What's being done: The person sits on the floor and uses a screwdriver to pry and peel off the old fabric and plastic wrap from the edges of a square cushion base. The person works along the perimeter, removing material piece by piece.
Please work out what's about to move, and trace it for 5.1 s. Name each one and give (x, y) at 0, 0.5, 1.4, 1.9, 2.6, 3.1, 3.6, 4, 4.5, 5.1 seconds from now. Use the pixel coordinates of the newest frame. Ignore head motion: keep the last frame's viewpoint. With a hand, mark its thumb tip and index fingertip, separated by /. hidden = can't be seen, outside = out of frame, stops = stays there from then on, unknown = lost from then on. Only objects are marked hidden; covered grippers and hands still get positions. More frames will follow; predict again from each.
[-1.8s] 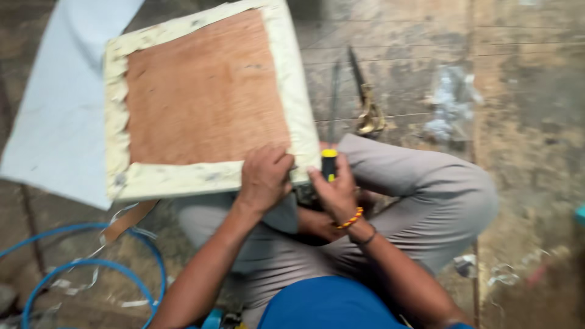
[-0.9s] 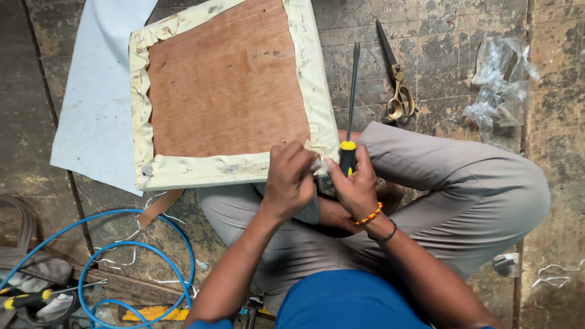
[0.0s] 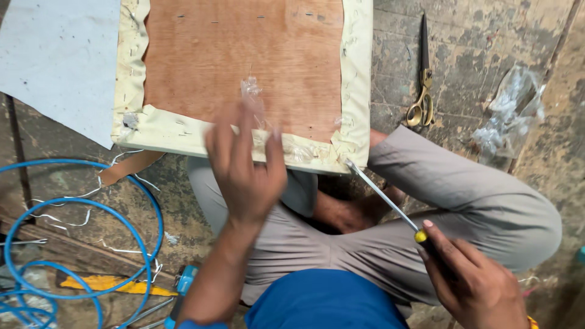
square plywood cushion base with cream fabric edges: (243, 64) (243, 73) (241, 72) (240, 71) (262, 71) (257, 73) (251, 66) (250, 58) (257, 52) (263, 52)
screwdriver with black and yellow handle: (412, 227) (423, 226) (398, 218) (390, 231) (420, 242) (415, 230) (402, 222) (392, 221) (419, 209) (403, 234)
left hand: (269, 137)/(255, 124) (296, 152)/(308, 142) (298, 150)/(310, 139) (304, 149)/(315, 138) (341, 155)/(349, 147) (342, 157)/(347, 147) (337, 155)/(339, 144) (333, 150)/(328, 135) (327, 143)/(333, 132) (323, 144)/(330, 132)
right hand: (422, 257)/(429, 223) (439, 257)/(437, 218) (429, 233)/(394, 228) (398, 265)/(397, 234) (430, 305)/(422, 246) (416, 269)/(420, 229) (402, 252)/(408, 223) (395, 246)/(400, 218) (419, 241)/(408, 214) (412, 269)/(413, 235)

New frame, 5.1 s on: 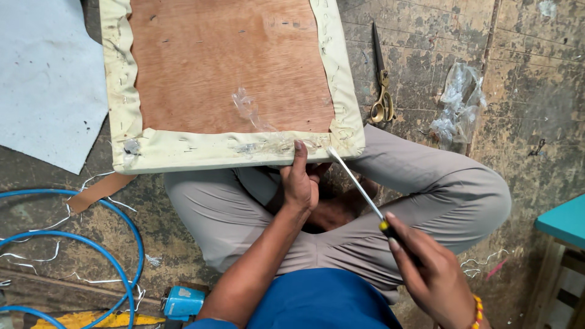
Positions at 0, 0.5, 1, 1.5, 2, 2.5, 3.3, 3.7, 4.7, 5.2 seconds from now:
square plywood cushion base with cream fabric edges: (230, 59) (232, 65) (221, 60) (223, 51) (223, 55) (221, 51) (218, 41) (221, 40) (220, 46) (215, 53)
screwdriver with black and yellow handle: (380, 217) (378, 208) (358, 204) (357, 191) (366, 206) (350, 206) (328, 168) (347, 190) (352, 172) (345, 166)
left hand: (297, 143)/(303, 133) (302, 148)/(304, 137) (299, 141)/(298, 131) (294, 136)/(300, 127) (293, 134)/(305, 129) (290, 134)/(296, 128) (286, 122)/(286, 112) (292, 149)/(286, 142) (136, 123)/(131, 115) (151, 135)/(140, 129)
right hand: (392, 248)/(389, 216) (395, 239)/(388, 202) (362, 232)/(364, 203) (361, 211)/(368, 184) (379, 228)/(369, 205) (353, 232)/(349, 206) (337, 195)/(334, 168) (354, 217)/(352, 186) (366, 201)/(354, 175) (353, 193)/(351, 165)

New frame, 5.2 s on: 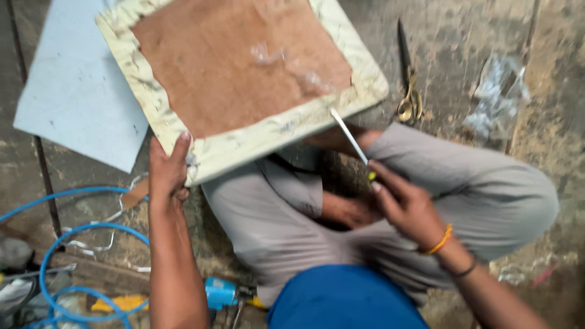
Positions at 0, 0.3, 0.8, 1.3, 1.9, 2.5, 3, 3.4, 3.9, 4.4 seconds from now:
square plywood cushion base with cream fabric edges: (242, 60) (243, 51) (243, 54) (239, 53) (241, 45) stops
screwdriver with black and yellow handle: (367, 165) (353, 153) (372, 166) (361, 160) (346, 149) (345, 129) (405, 167) (382, 169) (368, 152) (375, 158)
thin strip of clear plastic wrap: (291, 68) (291, 68) (291, 68) (291, 68) (291, 68) (291, 68) (291, 68) (291, 68) (294, 39) (307, 46)
left hand: (186, 138)/(177, 133) (186, 126)/(177, 123) (185, 133)/(177, 126) (187, 130)/(176, 124) (184, 131)/(175, 124) (184, 131)/(175, 124) (179, 122)/(131, 116) (308, 95)/(306, 94) (316, 84)/(309, 83) (316, 94)/(311, 89)
right hand: (377, 192)/(374, 164) (357, 182)/(353, 153) (385, 194)/(374, 165) (371, 185)/(359, 153) (349, 172)/(340, 148) (365, 166)/(349, 131) (411, 195)/(409, 162) (390, 201)/(387, 167) (380, 179)/(373, 147) (388, 187)/(380, 154)

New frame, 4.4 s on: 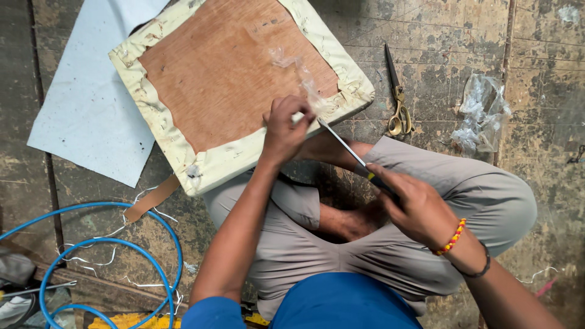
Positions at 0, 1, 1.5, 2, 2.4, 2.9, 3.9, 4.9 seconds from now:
screwdriver with black and yellow handle: (367, 169) (350, 158) (350, 154) (354, 169) (339, 157) (336, 162) (332, 162) (318, 162)
thin strip of clear plastic wrap: (302, 71) (261, 75) stops
left hand: (311, 112)/(307, 108) (180, 114)/(158, 113) (182, 114)/(157, 112) (183, 116)/(162, 114) (184, 115)/(162, 114) (184, 113)/(160, 113) (183, 116)/(159, 118) (182, 114)/(160, 110)
right hand: (380, 196)/(371, 166) (360, 185)/(354, 158) (361, 181)/(353, 152) (366, 196)/(356, 166) (352, 180)/(341, 154) (348, 187)/(336, 163) (346, 178)/(334, 157) (325, 186)/(316, 158)

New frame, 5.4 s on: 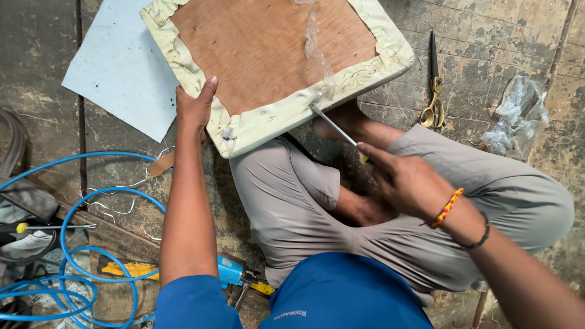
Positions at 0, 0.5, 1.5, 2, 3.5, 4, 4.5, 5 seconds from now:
square plywood cushion base with cream fabric edges: (275, 44) (274, 44) (274, 32) (270, 32) (272, 28) (273, 31) (274, 37) (277, 38)
screwdriver with black and yellow handle: (357, 147) (338, 154) (350, 137) (347, 137) (355, 170) (343, 153) (354, 144) (339, 145)
left hand: (216, 77)/(194, 77) (216, 77)/(192, 74) (219, 79)/(189, 83) (219, 75)/(191, 76) (222, 76)/(194, 86) (226, 78)/(199, 88) (227, 79)/(199, 87) (227, 83)/(201, 86)
right hand: (370, 171)/(359, 145) (347, 182)/(341, 150) (363, 158)/(348, 131) (352, 158)/(341, 134) (367, 194)/(361, 164) (361, 176)/(350, 147) (371, 161)/(357, 143) (357, 166)/(340, 146)

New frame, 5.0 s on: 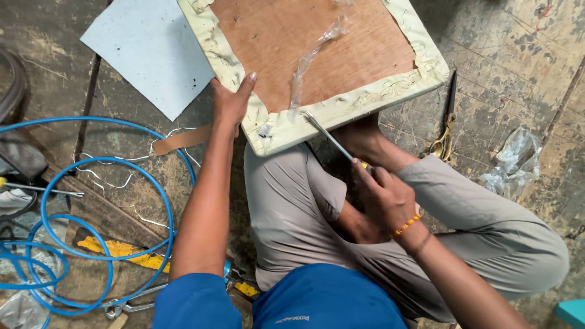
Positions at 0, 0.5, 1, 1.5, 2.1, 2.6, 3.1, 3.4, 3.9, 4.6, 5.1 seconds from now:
square plywood cushion base with cream fabric edges: (312, 44) (313, 43) (314, 48) (313, 34) (313, 38) (313, 36) (313, 34) (312, 32) (313, 37) (313, 35) (314, 31)
screwdriver with black and yellow handle: (355, 161) (362, 177) (355, 166) (352, 163) (355, 159) (348, 157) (365, 177) (353, 172) (344, 175) (351, 174) (348, 164)
right hand: (368, 184)/(356, 162) (375, 199)/(365, 171) (370, 188)/(355, 162) (362, 188)/(354, 161) (367, 173)/(357, 152) (363, 184)/(352, 159) (370, 201)/(368, 174) (362, 194)/(356, 169) (353, 183)/(339, 173) (358, 191)/(355, 170) (357, 182)/(344, 166)

